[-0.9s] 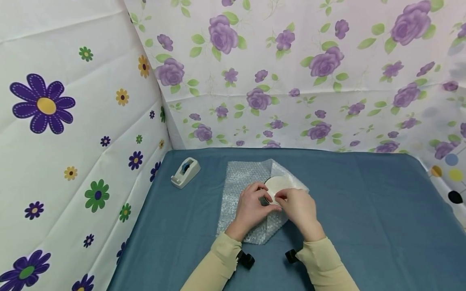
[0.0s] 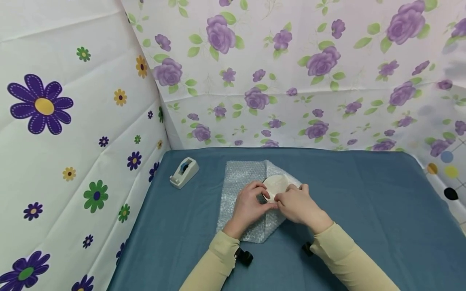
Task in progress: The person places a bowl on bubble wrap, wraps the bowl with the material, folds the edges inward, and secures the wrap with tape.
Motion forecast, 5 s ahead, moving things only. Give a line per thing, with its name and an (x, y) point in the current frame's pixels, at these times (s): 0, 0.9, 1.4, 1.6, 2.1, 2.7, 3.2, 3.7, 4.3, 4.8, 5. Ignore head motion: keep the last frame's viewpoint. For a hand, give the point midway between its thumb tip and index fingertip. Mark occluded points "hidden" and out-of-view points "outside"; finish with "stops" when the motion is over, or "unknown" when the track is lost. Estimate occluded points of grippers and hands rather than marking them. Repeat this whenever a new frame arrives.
left hand: (269, 201) (269, 202) (244, 180) (229, 171) (230, 167) (226, 170) (226, 169) (225, 171) (231, 170) (249, 173) (250, 172)

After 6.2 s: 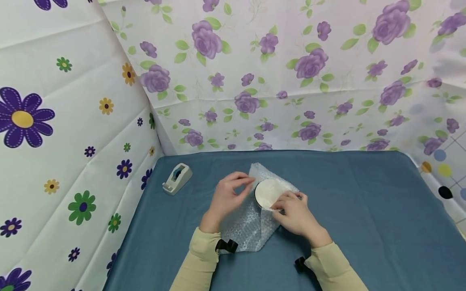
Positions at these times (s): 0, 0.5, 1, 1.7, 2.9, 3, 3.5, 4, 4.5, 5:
left hand: (250, 181) (263, 194) (263, 195) (263, 203) (261, 202) (260, 200) (244, 185) (231, 204) (226, 201) (224, 209)
right hand: (269, 209) (268, 209) (269, 208) (270, 206) (267, 201) stops

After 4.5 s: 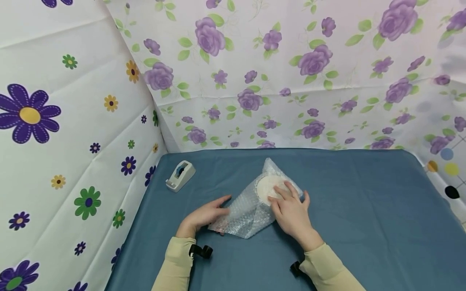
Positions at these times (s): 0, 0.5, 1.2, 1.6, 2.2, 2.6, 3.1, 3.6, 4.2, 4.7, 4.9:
clear bubble wrap sheet: (259, 201) (259, 201) (260, 201) (261, 199) (268, 193) (273, 190) stops
left hand: (228, 199) (226, 206) (217, 205) (219, 205) (238, 192) (253, 187) (259, 188) (261, 187) (266, 202) stops

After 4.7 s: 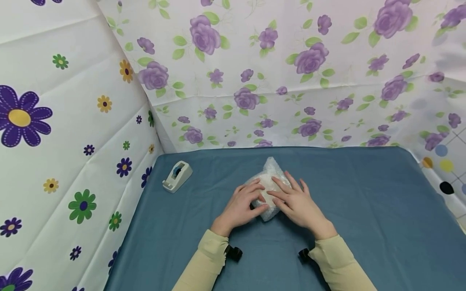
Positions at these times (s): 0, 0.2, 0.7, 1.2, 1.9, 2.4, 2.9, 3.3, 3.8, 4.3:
strip of clear tape: hidden hidden hidden hidden hidden hidden hidden hidden (173, 175) (164, 180)
left hand: (263, 204) (263, 205) (263, 203) (261, 199) (167, 171) (167, 179) (171, 180) (172, 173) (168, 179) (160, 179)

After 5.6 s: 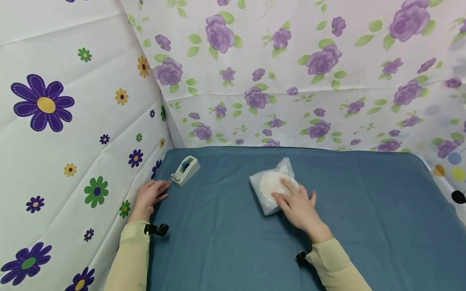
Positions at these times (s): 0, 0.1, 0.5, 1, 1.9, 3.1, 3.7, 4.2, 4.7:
strip of clear tape: (172, 179) (171, 180) (169, 181) (165, 180) (164, 173) (268, 175) (281, 176) (279, 179) (277, 181)
left hand: (166, 181) (166, 181) (162, 184) (158, 182) (162, 174) (257, 175) (274, 178) stops

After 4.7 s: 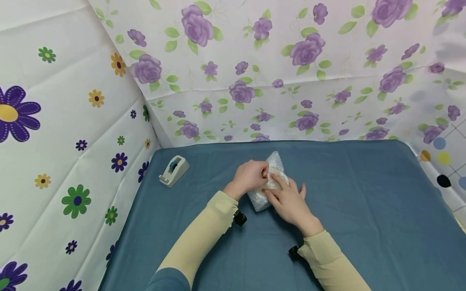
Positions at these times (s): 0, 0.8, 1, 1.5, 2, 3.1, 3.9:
left hand: (261, 176) (260, 177) (260, 177) (260, 175) (258, 171) (257, 166) unknown

